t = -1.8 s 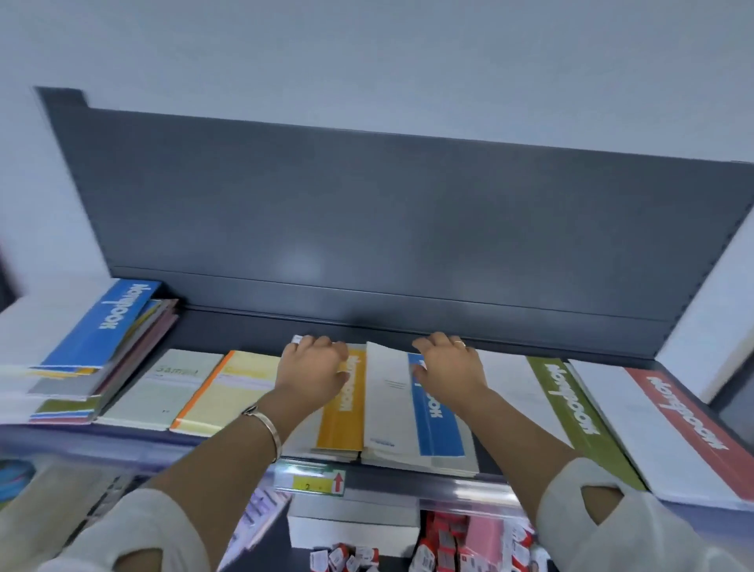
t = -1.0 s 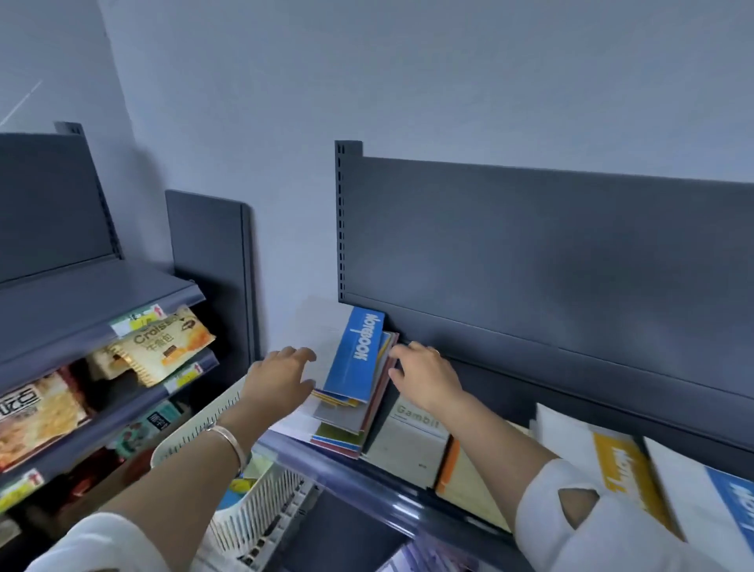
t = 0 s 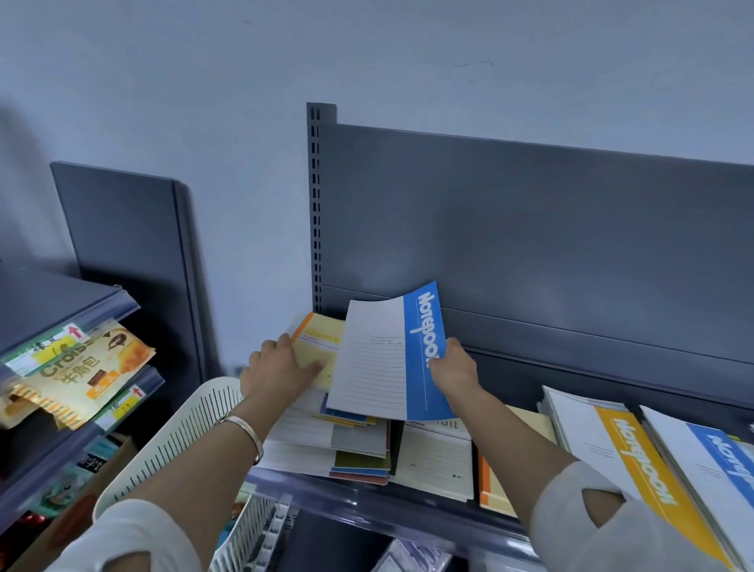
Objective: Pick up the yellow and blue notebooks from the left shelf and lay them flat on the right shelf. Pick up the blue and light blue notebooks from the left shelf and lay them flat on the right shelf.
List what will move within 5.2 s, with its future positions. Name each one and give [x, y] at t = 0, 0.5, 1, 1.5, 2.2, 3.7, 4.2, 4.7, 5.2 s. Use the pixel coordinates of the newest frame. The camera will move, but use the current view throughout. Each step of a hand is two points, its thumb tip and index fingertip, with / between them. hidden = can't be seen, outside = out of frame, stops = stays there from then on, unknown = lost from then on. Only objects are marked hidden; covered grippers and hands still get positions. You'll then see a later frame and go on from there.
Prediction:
large white notebook with blue stripe: [391, 356] [391, 348] [413, 335] [543, 361] [596, 398] outside outside outside outside
small yellow Gambit notebook: [318, 348] [318, 344] [338, 312] [431, 374] [453, 447] hidden [433, 441] stops
left hand: [320, 359]/[286, 340] [317, 361]/[279, 330] [317, 316]/[314, 304] [408, 379]/[407, 364] [463, 421]/[468, 403] outside outside [632, 447]/[618, 430] [364, 423]/[365, 392]
right hand: [433, 355]/[440, 354] [434, 344]/[440, 343] [458, 340]/[465, 341] [593, 369]/[592, 372] [637, 402]/[641, 402] outside outside [712, 428]/[685, 413] [461, 387]/[448, 380]

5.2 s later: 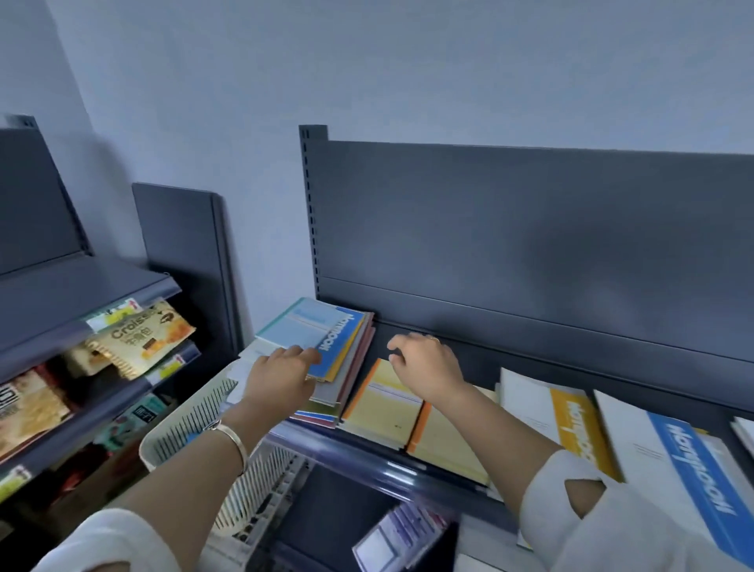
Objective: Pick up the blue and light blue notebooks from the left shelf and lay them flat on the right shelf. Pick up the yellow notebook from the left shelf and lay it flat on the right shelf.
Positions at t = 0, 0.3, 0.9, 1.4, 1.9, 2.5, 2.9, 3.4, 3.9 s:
small light blue Gambit notebook: [300, 324] [300, 324] [306, 326] [285, 324] [310, 295] [468, 352] [443, 393] [450, 410] [457, 428]
medium white notebook with blue stripe: [324, 346] [324, 346] [324, 346] [308, 339] [351, 304] [552, 368] [559, 401] [563, 414] [544, 434]
left hand: [311, 372]/[318, 351] [304, 358]/[307, 337] [299, 324]/[285, 311] [271, 321]/[260, 314] [293, 291]/[289, 287] [452, 336]/[453, 320] [437, 377]/[425, 358] [442, 416]/[433, 380] [482, 405]/[483, 384]
right hand: [395, 350]/[390, 347] [368, 343]/[364, 340] [359, 332]/[347, 339] [316, 310]/[318, 309] [375, 304]/[373, 305] [597, 377]/[594, 374] [617, 407]/[622, 405] [619, 413]/[628, 412] [591, 436]/[610, 415]

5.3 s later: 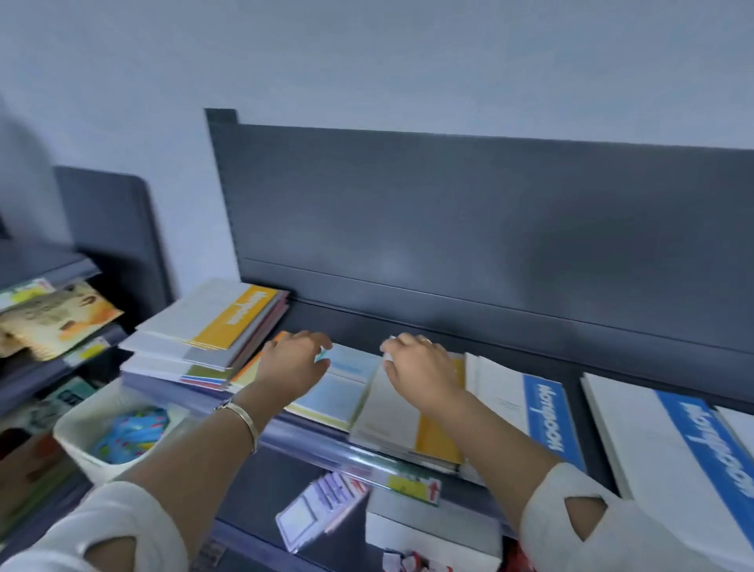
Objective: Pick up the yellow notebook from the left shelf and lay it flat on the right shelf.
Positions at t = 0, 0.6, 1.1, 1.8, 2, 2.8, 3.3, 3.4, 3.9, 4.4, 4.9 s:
white notebook with yellow stripe: [212, 313] [213, 312] [211, 311] [205, 287] [210, 283] [287, 276] [411, 354] [413, 384] [396, 392] hidden hidden
white notebook with yellow stripe: hidden hidden [204, 347] [210, 335] [202, 332] [326, 301] [503, 370] [512, 374] [439, 390] [413, 391] [413, 400]
left hand: [328, 352]/[332, 339] [209, 318]/[204, 300] [182, 312]/[167, 306] [170, 292]/[170, 289] [173, 289]/[173, 286] [262, 281]/[260, 275] [376, 359]/[379, 321] [375, 374]/[383, 344] [385, 392]/[379, 379] [348, 377]/[353, 361] [311, 345]/[320, 336]
right hand: [388, 354]/[385, 342] [260, 314]/[263, 307] [251, 308]/[255, 317] [244, 300]/[237, 297] [243, 294]/[233, 298] [355, 298]/[353, 305] [549, 373]/[543, 378] [562, 377]/[557, 384] [480, 368]/[489, 351] [418, 406]/[421, 405] [357, 361]/[358, 357]

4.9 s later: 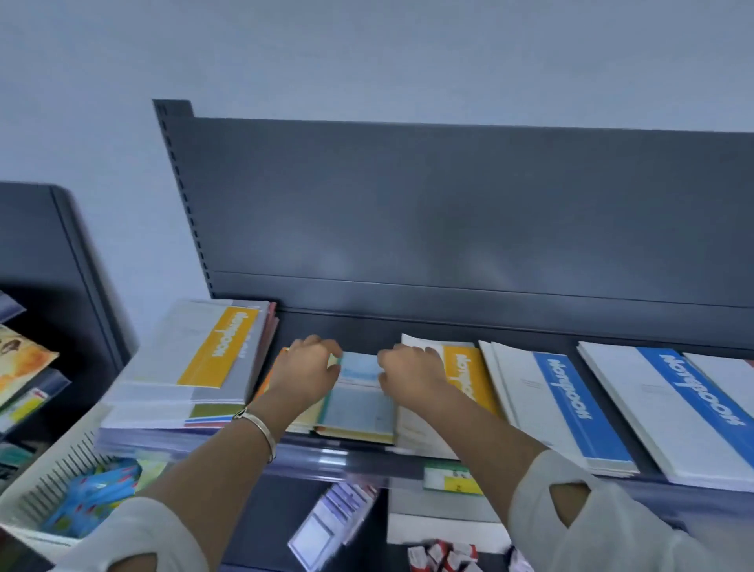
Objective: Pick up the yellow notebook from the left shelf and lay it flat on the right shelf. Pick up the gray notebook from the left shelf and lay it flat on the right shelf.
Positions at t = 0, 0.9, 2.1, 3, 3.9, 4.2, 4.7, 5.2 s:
white notebook with yellow stripe: [198, 344] [165, 323] [469, 337] [551, 402] [527, 393] stops
large notebook with gray stripe: [194, 393] [194, 393] [194, 393] [194, 393] [190, 349] [162, 329] [219, 290] [227, 299]
large notebook with gray stripe: hidden hidden hidden hidden hidden [223, 388] [190, 371] [150, 333]
left hand: [335, 358]/[339, 347] [137, 329]/[123, 321] [386, 332]/[390, 333] [413, 363]/[415, 352] [178, 350]/[150, 341] [141, 330]/[127, 316] [173, 330]/[159, 318] [146, 316]/[148, 300]
right hand: [388, 367]/[385, 363] [196, 329]/[209, 322] [514, 343]/[517, 340] [518, 388]/[509, 372] [233, 337]/[244, 331] [238, 329]/[243, 334] [271, 292]/[275, 290] [284, 299]/[292, 299]

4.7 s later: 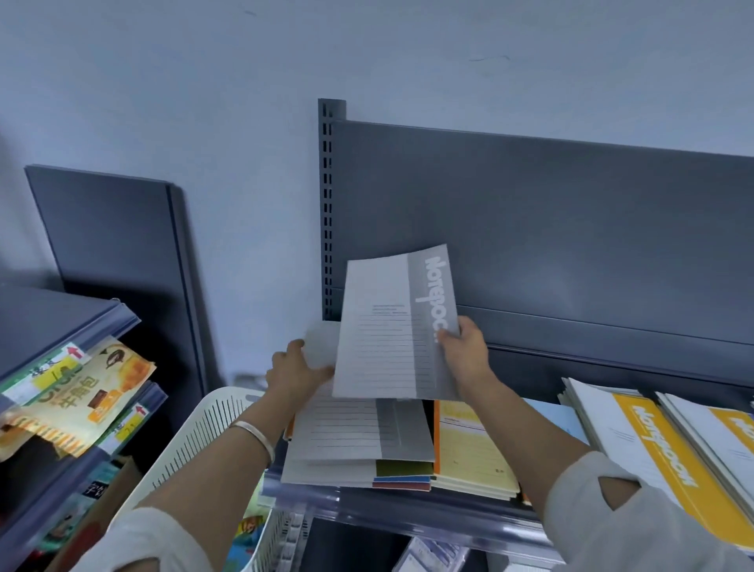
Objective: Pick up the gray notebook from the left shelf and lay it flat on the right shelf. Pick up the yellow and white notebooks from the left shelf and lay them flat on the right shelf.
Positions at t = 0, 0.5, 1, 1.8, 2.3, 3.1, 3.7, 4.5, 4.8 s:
large notebook with gray stripe: [397, 324] [414, 338] outside outside outside outside outside stops
large notebook with gray stripe: [353, 413] [337, 374] [626, 338] outside outside outside outside stops
left hand: [330, 363]/[304, 345] [319, 351]/[314, 331] [665, 344]/[649, 318] outside outside outside [649, 457]/[620, 438] [370, 396]/[350, 370] [342, 395]/[300, 381]
right hand: [441, 327]/[440, 323] [463, 338]/[464, 337] outside outside outside outside [721, 444]/[684, 422] [438, 372]/[429, 373] [401, 369]/[391, 363]

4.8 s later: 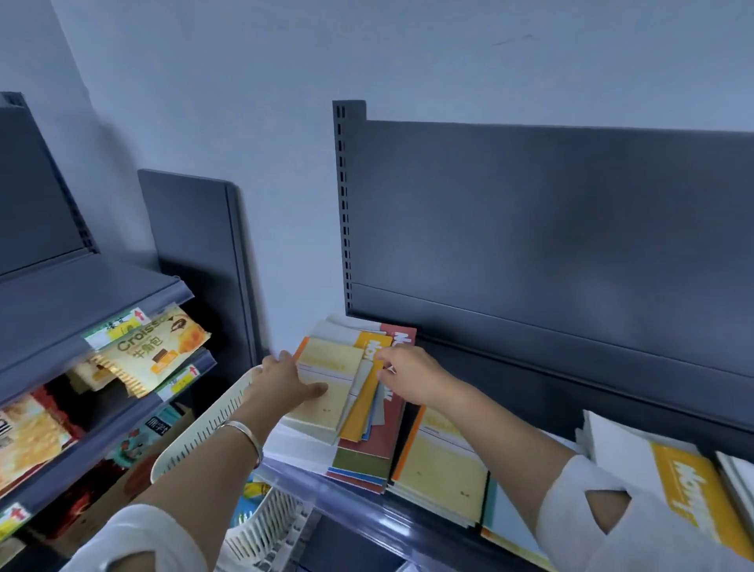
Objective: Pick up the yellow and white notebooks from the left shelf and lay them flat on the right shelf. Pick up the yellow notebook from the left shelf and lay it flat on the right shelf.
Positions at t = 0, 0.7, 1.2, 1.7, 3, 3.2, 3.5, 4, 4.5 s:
small yellow Gambit notebook: [320, 381] [291, 367] [368, 332] [443, 427] [435, 495] [435, 495] hidden hidden hidden
small white Gambit notebook: [351, 395] [312, 410] [393, 379] [559, 464] [438, 456] [443, 448] stops
white notebook with yellow stripe: [363, 387] [363, 387] [363, 387] [363, 387] [334, 377] [340, 378] [319, 371] [334, 331] [487, 383]
white notebook with yellow stripe: hidden hidden hidden hidden hidden hidden [356, 389] [383, 342] [582, 413]
left hand: [325, 383]/[293, 364] [284, 363]/[270, 353] [357, 334]/[348, 321] [435, 409]/[429, 379] [336, 374]/[332, 344] [321, 380]/[299, 356] [292, 367]/[284, 361] [300, 330]/[304, 328] [448, 370]/[447, 349]
right hand: [380, 368]/[378, 360] [352, 369]/[344, 374] [409, 342]/[420, 339] [600, 430]/[612, 405] [432, 416]/[431, 399] [384, 379]/[385, 370] [372, 363]/[370, 371] [389, 336]/[387, 336] [641, 421]/[627, 408]

